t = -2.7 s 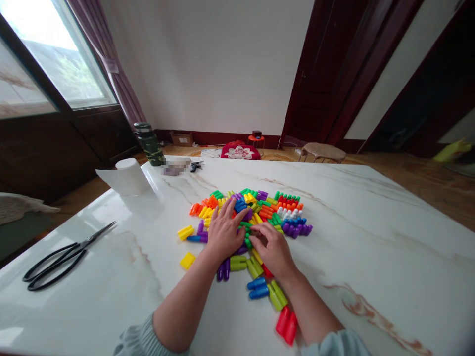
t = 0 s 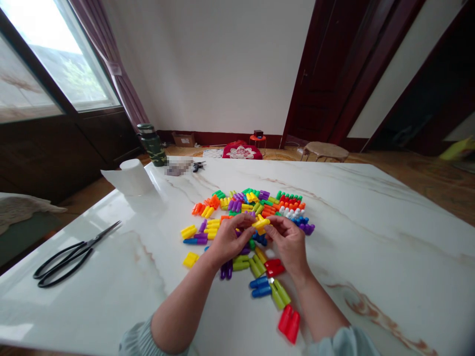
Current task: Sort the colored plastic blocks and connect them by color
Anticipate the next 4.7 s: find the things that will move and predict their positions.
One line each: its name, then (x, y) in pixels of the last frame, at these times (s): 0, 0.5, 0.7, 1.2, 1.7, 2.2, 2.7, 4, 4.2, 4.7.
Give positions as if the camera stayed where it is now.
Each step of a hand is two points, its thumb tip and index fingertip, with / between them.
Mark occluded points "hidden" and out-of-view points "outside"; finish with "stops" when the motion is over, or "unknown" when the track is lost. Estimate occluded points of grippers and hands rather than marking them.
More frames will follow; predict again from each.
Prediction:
yellow block: (191, 260) (198, 263) (198, 264) (198, 267) (191, 266) stops
blue block: (191, 241) (212, 254) (203, 255) stops
yellow block: (260, 224) (260, 227) (260, 229) (257, 233) (257, 229) (257, 239) stops
yellow block: (212, 227) (214, 224) (216, 229) (206, 210) (245, 227) (258, 227) (307, 226) (306, 238) stops
yellow block: hidden hidden hidden hidden hidden hidden hidden (254, 231) (255, 230) (265, 230)
left hand: (256, 229)/(258, 224) (215, 229)/(219, 218) (213, 239)/(221, 220) (216, 217)/(211, 202) (251, 225)/(253, 217) (259, 229)/(253, 228) unknown
right hand: (265, 224)/(267, 220) (266, 225)/(265, 223) (265, 225)/(263, 223) (262, 227)/(260, 225) (255, 235)/(254, 217) (259, 231)/(258, 229) (306, 228)/(307, 224) (262, 242)/(261, 229) (265, 241)/(263, 235) (267, 236)/(270, 218)

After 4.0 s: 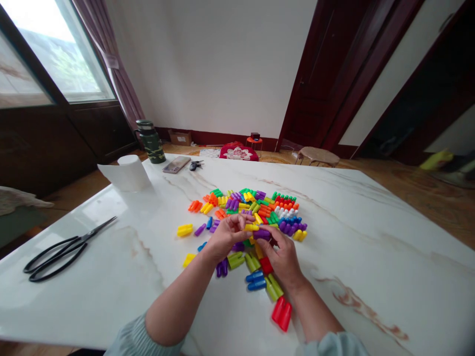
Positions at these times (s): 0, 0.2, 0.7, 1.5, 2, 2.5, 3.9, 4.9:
yellow block: (252, 227) (253, 227) (263, 227) (277, 227) (289, 233) stops
yellow block: hidden hidden hidden hidden hidden hidden (256, 221) (244, 221)
left hand: (254, 234)/(241, 229) (256, 233)/(251, 226) (242, 215)/(238, 213) (254, 235)/(252, 232) (250, 232)/(250, 232) (250, 232)/(250, 233) (251, 230)/(244, 232) (241, 221)/(248, 206)
right hand: (258, 239)/(258, 227) (261, 237)/(260, 232) (264, 233)/(267, 216) (282, 233)/(284, 224) (293, 236)/(290, 227) (291, 237)/(289, 228) (262, 222)/(258, 217) (244, 225)/(245, 213)

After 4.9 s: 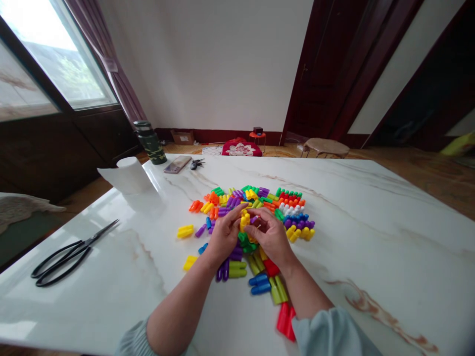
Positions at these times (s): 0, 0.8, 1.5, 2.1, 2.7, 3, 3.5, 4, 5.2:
yellow block: (245, 221) (250, 217) (304, 232) (298, 232) hidden hidden hidden (300, 232) (300, 232)
yellow block: hidden hidden hidden hidden (260, 231) (268, 240) (310, 230) (302, 240) (303, 237)
left hand: (242, 221)/(249, 205) (248, 223)/(252, 211) (246, 220)/(248, 214) (246, 220)/(249, 213) (257, 234)/(263, 225) (265, 244)/(268, 238) (258, 234)/(261, 232) (254, 230)/(258, 230) (249, 226)/(254, 226)
right hand: (244, 226)/(246, 213) (248, 222)/(251, 214) (297, 229)/(302, 227) (294, 233)/(295, 229) (278, 240)/(278, 227) (269, 246)/(273, 231) (306, 237)/(311, 228) (307, 242)/(310, 238) (305, 240)/(308, 250)

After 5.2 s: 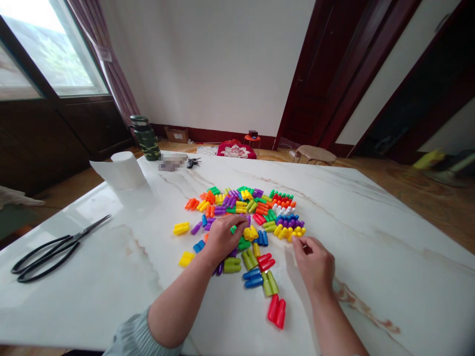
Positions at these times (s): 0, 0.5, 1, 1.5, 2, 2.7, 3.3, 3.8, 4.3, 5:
green block: hidden hidden hidden hidden hidden (232, 204) (248, 212) (248, 216) (236, 221) hidden
left hand: (245, 224)/(249, 224) (231, 218)/(234, 218) (231, 218)/(235, 212) (235, 216)/(238, 203) (233, 217)/(236, 206) (236, 206)/(236, 204) (253, 216)/(248, 209) (251, 206)/(245, 215) (233, 202)/(234, 195) (256, 217)/(270, 204)
right hand: (295, 238)/(297, 247) (259, 228)/(261, 237) (248, 225)/(248, 230) (247, 225)/(247, 232) (246, 225)/(246, 232) (247, 223)/(246, 225) (250, 220)/(251, 214) (250, 220)/(251, 216) (244, 227)/(244, 231) (242, 230)/(245, 237)

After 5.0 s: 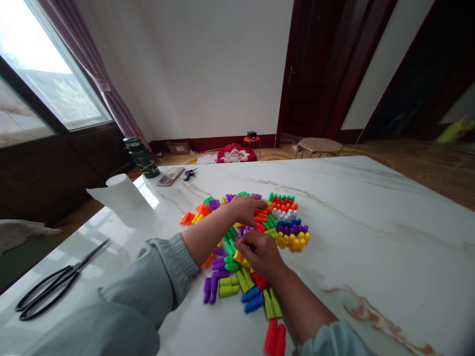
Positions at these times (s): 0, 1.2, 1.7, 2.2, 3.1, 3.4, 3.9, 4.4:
olive green block: (229, 287) (229, 287) (229, 287) (229, 287) (229, 287) (229, 287) (229, 287) (227, 297)
orange block: hidden hidden hidden hidden (249, 225) (232, 238) (233, 236) (234, 233)
left hand: (255, 226)/(268, 209) (254, 221)/(261, 213) (259, 219)/(262, 208) (257, 215)/(254, 215) (232, 224)/(234, 222) (226, 221)/(234, 219) (238, 241)/(240, 224) (232, 238)/(241, 228)
right hand: (237, 243)/(241, 252) (238, 239)/(242, 250) (240, 237)/(245, 249) (240, 237)/(249, 252) (250, 229)/(248, 217) (246, 234)/(241, 227) (244, 237)/(242, 237) (242, 238)/(239, 236)

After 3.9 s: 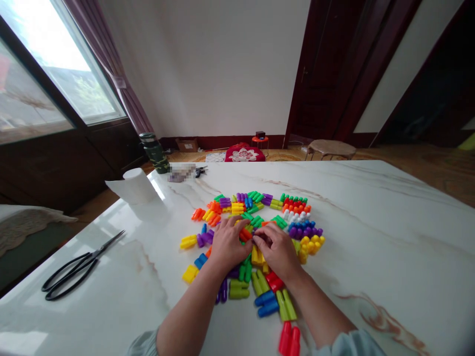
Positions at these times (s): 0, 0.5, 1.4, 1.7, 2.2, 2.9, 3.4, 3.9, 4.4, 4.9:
olive green block: (239, 290) (239, 295) (237, 303) stops
yellow block: (191, 274) (185, 279) stops
blue block: (200, 261) (195, 266) stops
olive green block: hidden hidden hidden (294, 248) (294, 248) (294, 248) (294, 248) (293, 249) (299, 269) (299, 269)
left hand: (249, 240)/(251, 223) (244, 237)/(253, 227) (250, 222)/(253, 225) (251, 227)/(258, 217) (249, 230)/(255, 230) (247, 226)/(249, 230) stops
right hand: (256, 236)/(254, 236) (255, 238)/(252, 235) (256, 238)/(253, 240) (247, 252)/(250, 261) (247, 251)/(252, 259) (313, 240)/(307, 230) (295, 256)/(291, 242) (288, 251)/(284, 247) (317, 266)/(319, 274) (305, 251)/(308, 245)

